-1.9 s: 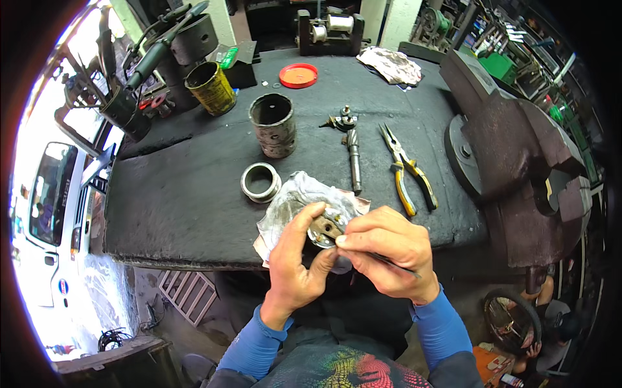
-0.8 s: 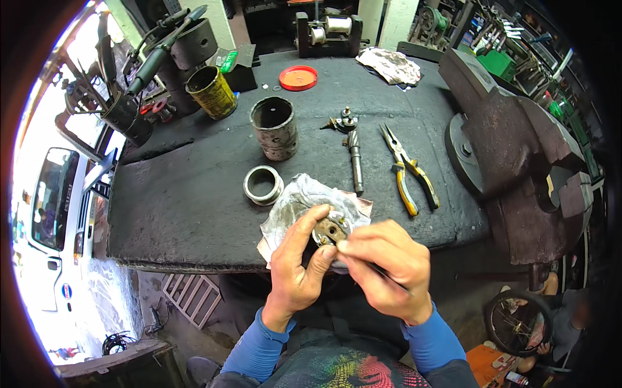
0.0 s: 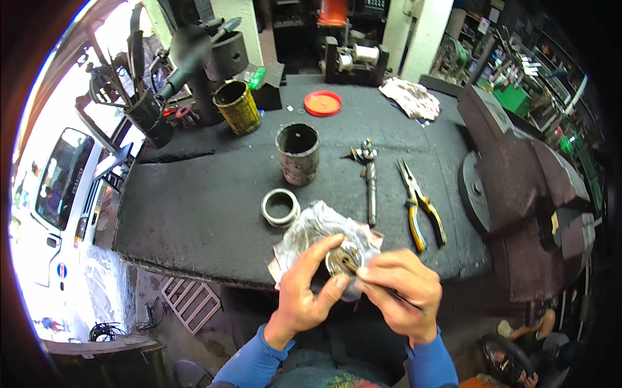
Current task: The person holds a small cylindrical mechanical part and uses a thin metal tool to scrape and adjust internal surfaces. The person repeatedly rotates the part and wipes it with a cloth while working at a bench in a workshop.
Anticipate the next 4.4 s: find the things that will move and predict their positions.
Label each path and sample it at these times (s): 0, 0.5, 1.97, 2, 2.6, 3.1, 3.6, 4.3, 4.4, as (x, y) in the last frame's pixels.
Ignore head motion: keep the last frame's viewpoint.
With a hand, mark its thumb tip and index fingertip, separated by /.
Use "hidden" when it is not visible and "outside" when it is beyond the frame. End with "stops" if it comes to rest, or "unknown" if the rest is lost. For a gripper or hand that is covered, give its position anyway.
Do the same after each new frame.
small cylindrical metal part: (344, 261) (342, 276) (347, 268) (347, 266) (343, 261) stops
thin flat metal scraper: (385, 288) (393, 300) (401, 297) (401, 294) (387, 282) (378, 283) (381, 281) (376, 289) (382, 278)
left hand: (345, 277)/(334, 238) (364, 302)/(316, 239) (355, 284)/(338, 246) (356, 284)/(339, 247) (356, 282)/(336, 238) stops
right hand: (360, 285)/(364, 273) (386, 318)/(401, 303) (369, 293)/(371, 283) (370, 296)/(373, 285) (362, 278)/(366, 268) (362, 276)/(364, 269) (365, 277)/(366, 272) (358, 283)/(359, 276) (364, 275)/(366, 267)

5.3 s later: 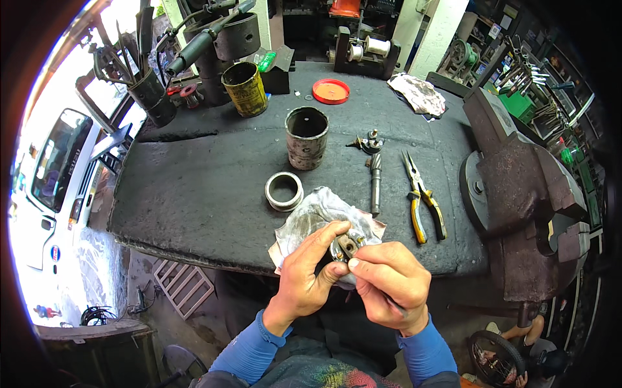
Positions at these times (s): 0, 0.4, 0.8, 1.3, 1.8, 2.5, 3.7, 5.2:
small cylindrical metal part: (346, 247) (345, 246) (342, 244) (341, 243) (340, 245) (376, 233) (343, 250) (346, 249)
thin flat metal scraper: (374, 282) (372, 277) (373, 270) (374, 267) (375, 271) (420, 261) (378, 280) (384, 287)
left hand: (353, 268)/(342, 222) (351, 265)/(341, 222) (348, 262)/(339, 222) (348, 259)/(338, 221) (347, 263)/(336, 224) (375, 251)/(371, 210) (350, 271)/(338, 228) (354, 267)/(342, 225)
right hand: (360, 267)/(355, 263) (361, 268)/(356, 260) (360, 265)/(358, 257) (357, 260)/(358, 253) (353, 265)/(357, 255) (401, 260)/(402, 251) (364, 281)/(363, 266) (369, 277)/(368, 265)

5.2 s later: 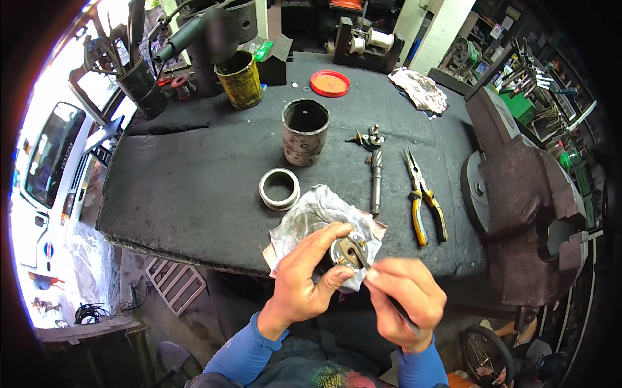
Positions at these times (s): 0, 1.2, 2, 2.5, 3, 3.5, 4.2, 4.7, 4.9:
thin flat metal scraper: (387, 294) (382, 272) (396, 266) (396, 270) (399, 261) (402, 262) (400, 260) (386, 274) (383, 278)
right hand: (372, 282)/(371, 271) (363, 263)/(369, 255) (372, 260)/(378, 253) (372, 267)/(378, 258) (373, 258)/(380, 249) (379, 256)/(385, 249) (373, 253)/(377, 246) (364, 264)/(368, 258) (357, 267)/(363, 261)

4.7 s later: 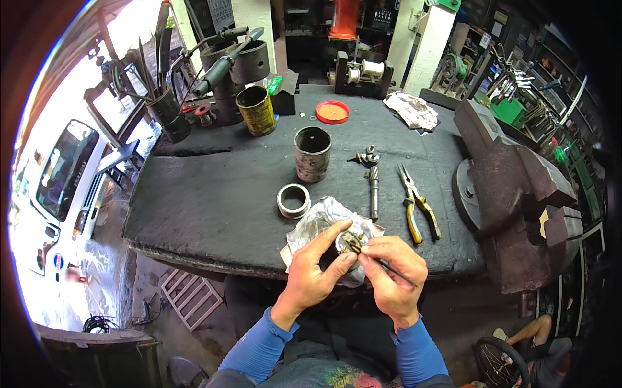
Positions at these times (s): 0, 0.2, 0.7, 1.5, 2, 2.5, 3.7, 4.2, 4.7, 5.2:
thin flat metal scraper: (383, 265) (381, 268) (385, 259) (448, 267) (429, 292) (393, 290) (383, 274) (384, 271) (396, 286) (400, 279)
left hand: (356, 257)/(347, 221) (355, 260)/(347, 225) (355, 258)/(348, 223) (368, 268)/(351, 224) (367, 277)/(341, 222) (368, 263)/(360, 227) (363, 265)/(354, 227) (362, 264)/(354, 227) (368, 266)/(358, 224) (367, 269)/(356, 224)
right hand: (364, 258)/(366, 251) (358, 260)/(362, 253) (364, 253)/(368, 248) (431, 262)/(439, 255) (411, 288)/(418, 276) (378, 277)/(376, 268) (372, 267)/(370, 256) (369, 263)/(367, 252) (377, 284)/(383, 271) (379, 277)/(387, 262)

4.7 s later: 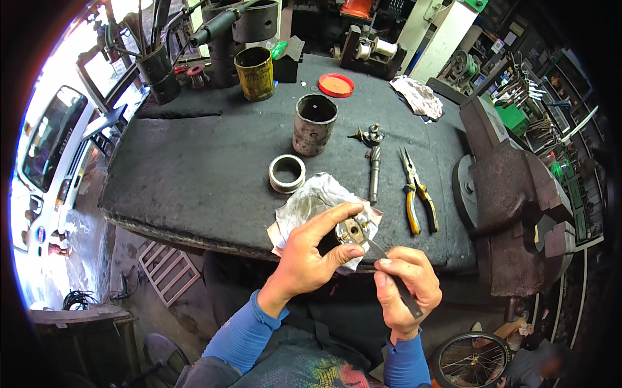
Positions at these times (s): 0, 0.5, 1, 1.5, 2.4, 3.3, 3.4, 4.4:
thin flat metal scraper: (395, 277) (398, 271) (428, 273) (384, 251) (365, 236) (360, 242) (364, 249) (369, 248)
right hand: (373, 274)/(382, 260) (375, 266)/(386, 251) (395, 271)/(394, 260) (385, 272)/(388, 240) (385, 274)/(375, 239) (380, 268)/(371, 239) (383, 272)/(374, 244) (394, 276)/(378, 247)

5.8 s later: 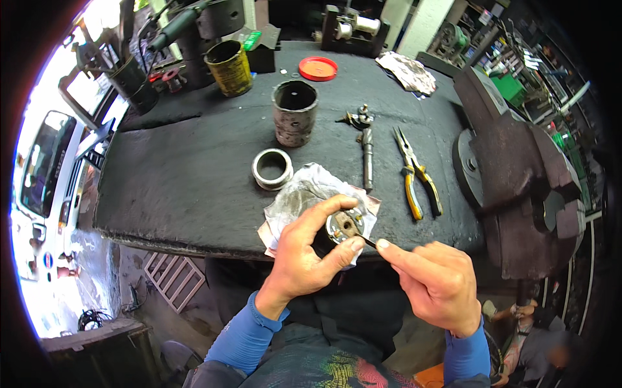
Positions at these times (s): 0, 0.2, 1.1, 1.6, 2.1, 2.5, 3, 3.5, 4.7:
thin flat metal scraper: (369, 242) (364, 237) (360, 233) (370, 229) (365, 232) (365, 233) (371, 228) (363, 234) (369, 244)
right hand: (397, 267)/(378, 241) (403, 265)/(381, 241) (409, 250)/(380, 232) (413, 242)/(384, 228) (410, 233)/(379, 225) (414, 228)/(380, 224) (413, 227)/(379, 225) (413, 227)/(379, 224) (395, 263)/(377, 240)

